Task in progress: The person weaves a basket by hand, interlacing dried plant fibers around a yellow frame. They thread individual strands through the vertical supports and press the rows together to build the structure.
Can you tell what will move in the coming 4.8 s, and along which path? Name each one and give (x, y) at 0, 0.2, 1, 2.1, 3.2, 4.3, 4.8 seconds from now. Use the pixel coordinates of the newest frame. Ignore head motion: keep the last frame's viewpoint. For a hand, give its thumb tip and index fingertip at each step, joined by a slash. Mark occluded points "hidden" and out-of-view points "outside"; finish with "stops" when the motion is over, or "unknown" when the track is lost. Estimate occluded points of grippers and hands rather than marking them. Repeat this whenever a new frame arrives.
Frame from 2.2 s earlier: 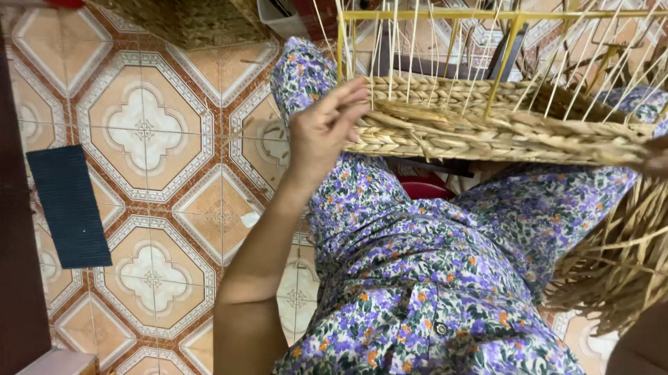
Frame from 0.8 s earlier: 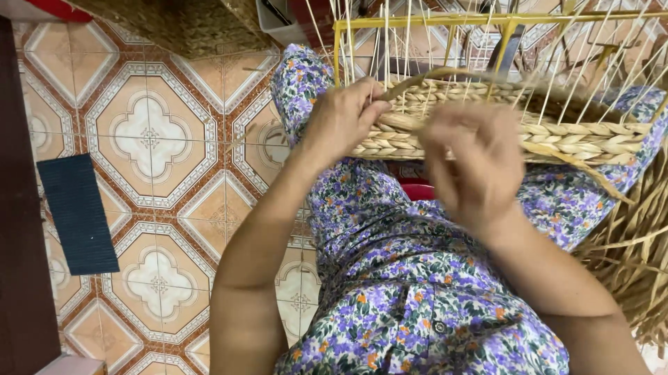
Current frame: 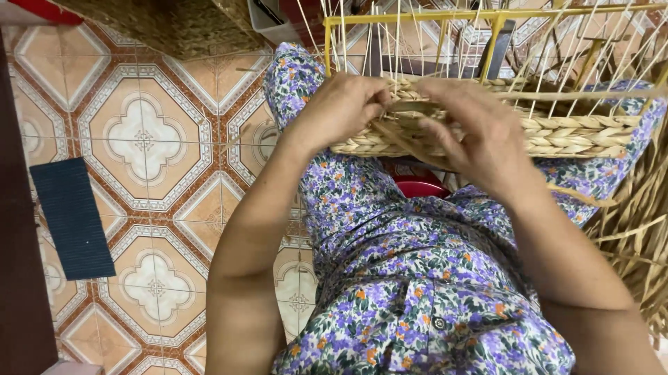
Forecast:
golden dried fiber strand: (553, 189) (553, 189) (517, 136) (457, 123) (537, 143) (448, 141) (465, 128)
short dried fiber strand: (501, 95) (431, 115) hidden (450, 170) (471, 61) (455, 119) (457, 131)
left hand: (382, 108)/(382, 109) (384, 108)/(383, 110) (396, 116)/(393, 112) (393, 96)/(399, 101) (396, 101)/(390, 100) (400, 89)/(404, 95) (423, 119)/(428, 102)
right hand: (419, 125)/(414, 102) (440, 124)/(453, 107) (438, 123)/(443, 113) (475, 128)/(481, 116) (427, 117)/(429, 108) (478, 120)/(487, 120) (479, 130)/(476, 127)

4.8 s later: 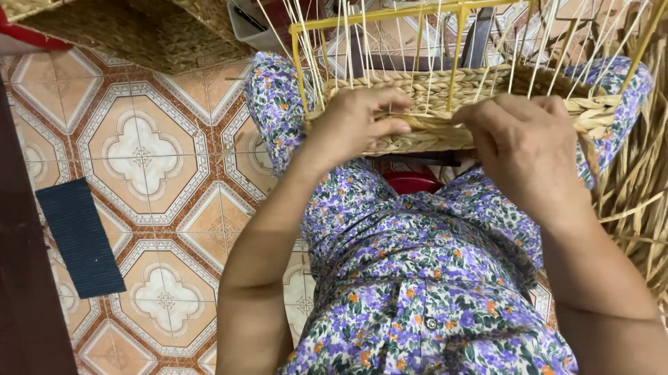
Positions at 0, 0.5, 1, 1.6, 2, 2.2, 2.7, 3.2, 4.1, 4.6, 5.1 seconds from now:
partly woven basket with yellow frame: (455, 102) (459, 104) (455, 104) (455, 103) (454, 106) (451, 106) (451, 106) (450, 106) (432, 112) (429, 114) (458, 107)
golden dried fiber strand: (449, 125) (506, 58) (452, 116) (450, 118) (450, 118) (450, 123) (450, 132) (450, 138) (504, 186) stops
short dried fiber strand: (442, 128) (446, 141) (450, 154) (450, 154) (497, 146) (473, 87) (435, 101) (461, 121) (477, 146) stops
left hand: (407, 118)/(410, 101) (392, 110)/(396, 100) (406, 106)/(410, 105) (383, 92)/(381, 84) (414, 114)/(411, 65) (420, 111)/(417, 107) (421, 103)/(418, 108) (421, 102)/(426, 108) (301, 113)/(311, 107) (304, 106)/(316, 105) (358, 127)/(356, 109)
right hand: (461, 127)/(459, 124) (422, 87)/(420, 77) (471, 96)/(461, 86) (471, 138)/(459, 128) (465, 149)/(453, 140) (468, 105)/(454, 102) (438, 107)/(443, 102) (474, 133)/(486, 126) outside outside (637, 202)/(643, 183)

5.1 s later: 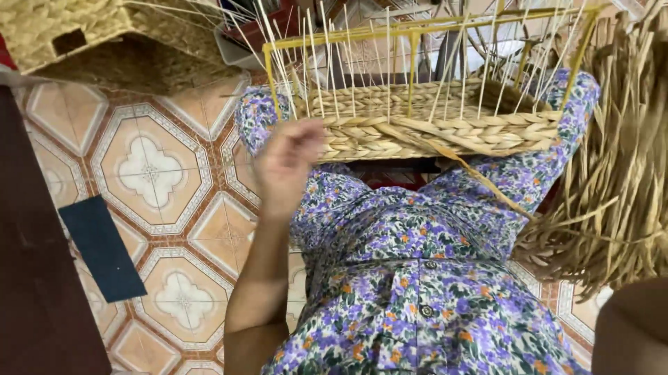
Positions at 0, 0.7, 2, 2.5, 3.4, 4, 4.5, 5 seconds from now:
partly woven basket with yellow frame: (412, 109) (393, 118) (398, 121) (397, 123) (402, 118) (400, 114) (394, 116) (393, 112)
golden dried fiber strand: (475, 175) (402, 146) (423, 109) (450, 74) (394, 78) (477, 76) (492, 118) (479, 123)
short dried fiber strand: (449, 135) (449, 135) (449, 135) (449, 135) (449, 135) (449, 135) (449, 135) (425, 147)
long pale dried fiber strand: outside (536, 173) (569, 166) (567, 165) (567, 165) (567, 165) (567, 165) (534, 202)
left hand: (319, 140)/(315, 123) (371, 132)/(362, 117) (390, 124)/(384, 123) (380, 132)/(373, 129) (349, 97)/(361, 90) (251, 122)/(255, 113) (255, 126)/(258, 118) (397, 129)/(409, 114)
right hand: (589, 182)/(592, 163) (401, 134)/(403, 117) (425, 122)/(434, 116) (382, 125)/(381, 115) (439, 94)/(430, 94) (497, 108)/(491, 100) (539, 116)/(543, 114) (435, 155)/(453, 134)

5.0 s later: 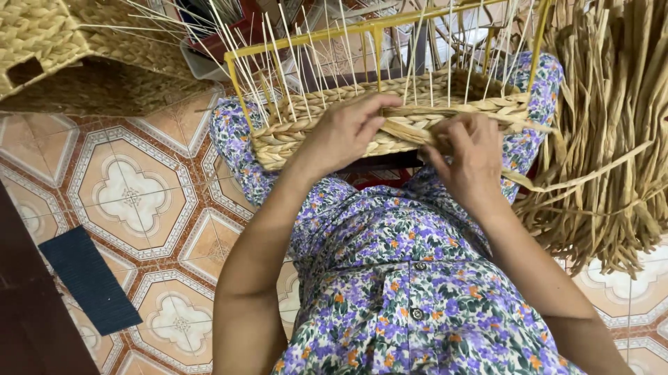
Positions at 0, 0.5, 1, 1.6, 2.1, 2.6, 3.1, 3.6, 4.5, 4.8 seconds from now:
golden dried fiber strand: (470, 112) (521, 146) (443, 147) (452, 157) (434, 125) (481, 68) (452, 99) (475, 107) hidden hidden
short dried fiber strand: (417, 135) (438, 56) (419, 63) (449, 104) hidden hidden hidden hidden hidden hidden
long pale dried fiber strand: (527, 183) (502, 32) (440, 18) (470, 108) (563, 151) (563, 151) (563, 151) (563, 151) (549, 59) (609, 68)
left hand: (389, 120)/(400, 105) (398, 110)/(389, 105) (394, 110)/(397, 102) (400, 101)/(407, 98) (410, 115)/(414, 114) (404, 114)/(404, 106) (413, 111)/(416, 105) (387, 99)/(386, 93) (411, 111)/(412, 106) (429, 99)/(429, 98)
right hand: (427, 146)/(444, 124) (419, 121)/(421, 113) (447, 89)/(444, 95) (470, 128)/(481, 111) (443, 139)/(448, 132) (426, 94)/(422, 78) (455, 114)/(462, 99) (523, 122)/(550, 98) (429, 101)/(428, 95) (441, 127)/(443, 122)

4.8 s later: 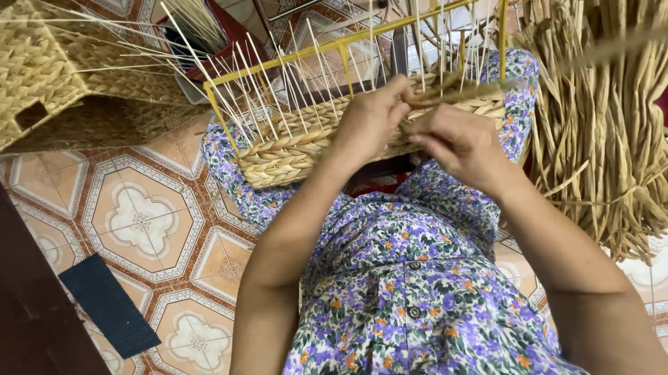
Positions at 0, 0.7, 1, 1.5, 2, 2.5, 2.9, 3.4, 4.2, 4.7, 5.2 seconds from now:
golden dried fiber strand: hidden (434, 135) (444, 125) (464, 56) (551, 51) (482, 104) (489, 107) (489, 107) (489, 107) (489, 107) (472, 119)
long pale dried fiber strand: (564, 63) (575, 157) (575, 157) (575, 157) (575, 157) (575, 157) (499, 142) (550, 43) (519, 77) (487, 101) (470, 104)
left hand: (407, 103)/(407, 101) (384, 105)/(383, 98) (413, 107)/(414, 101) (411, 114)/(407, 111) (420, 104)/(426, 99) (422, 99)/(431, 102) (404, 112)/(403, 96) (435, 108)/(434, 112) (435, 107)/(434, 109) (418, 87)/(418, 80) (437, 103)/(431, 102)
right hand: (418, 131)/(420, 125) (456, 133)/(472, 124) (458, 135)/(463, 134) (425, 90)/(423, 79) (466, 100)/(463, 77) (481, 120)/(494, 112) (468, 130)/(489, 107) (463, 107)/(464, 104) (464, 117)/(460, 101) (485, 113)/(502, 107) (459, 116)/(476, 110)

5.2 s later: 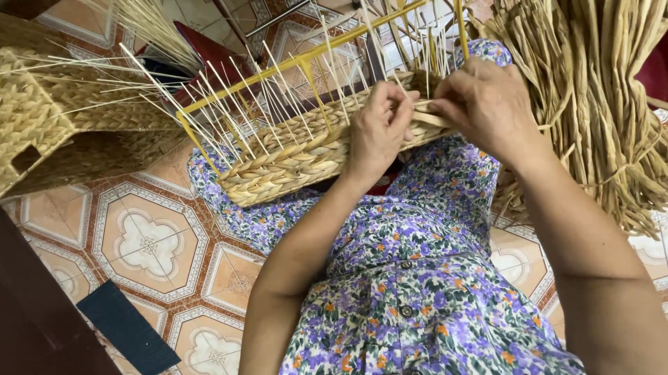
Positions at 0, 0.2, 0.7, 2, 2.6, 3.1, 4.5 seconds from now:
golden dried fiber strand: (433, 120) (431, 117) (469, 43) (469, 93) (469, 93) (469, 93) hidden
long pale dried fiber strand: (428, 105) (437, 103) hidden (447, 121) (503, 38) (553, 52) (580, 86)
left hand: (410, 99)/(404, 100) (403, 91)/(396, 89) (422, 97)/(417, 98) (420, 101)/(414, 65) (435, 95)/(430, 91) (437, 88)/(437, 97) (454, 92)/(441, 94)
right hand: (434, 109)/(450, 101) (447, 122)/(461, 109) (440, 100)/(440, 92) (455, 139)/(461, 126) (449, 85)/(450, 73) (481, 72)/(473, 75) (451, 73)/(442, 68)

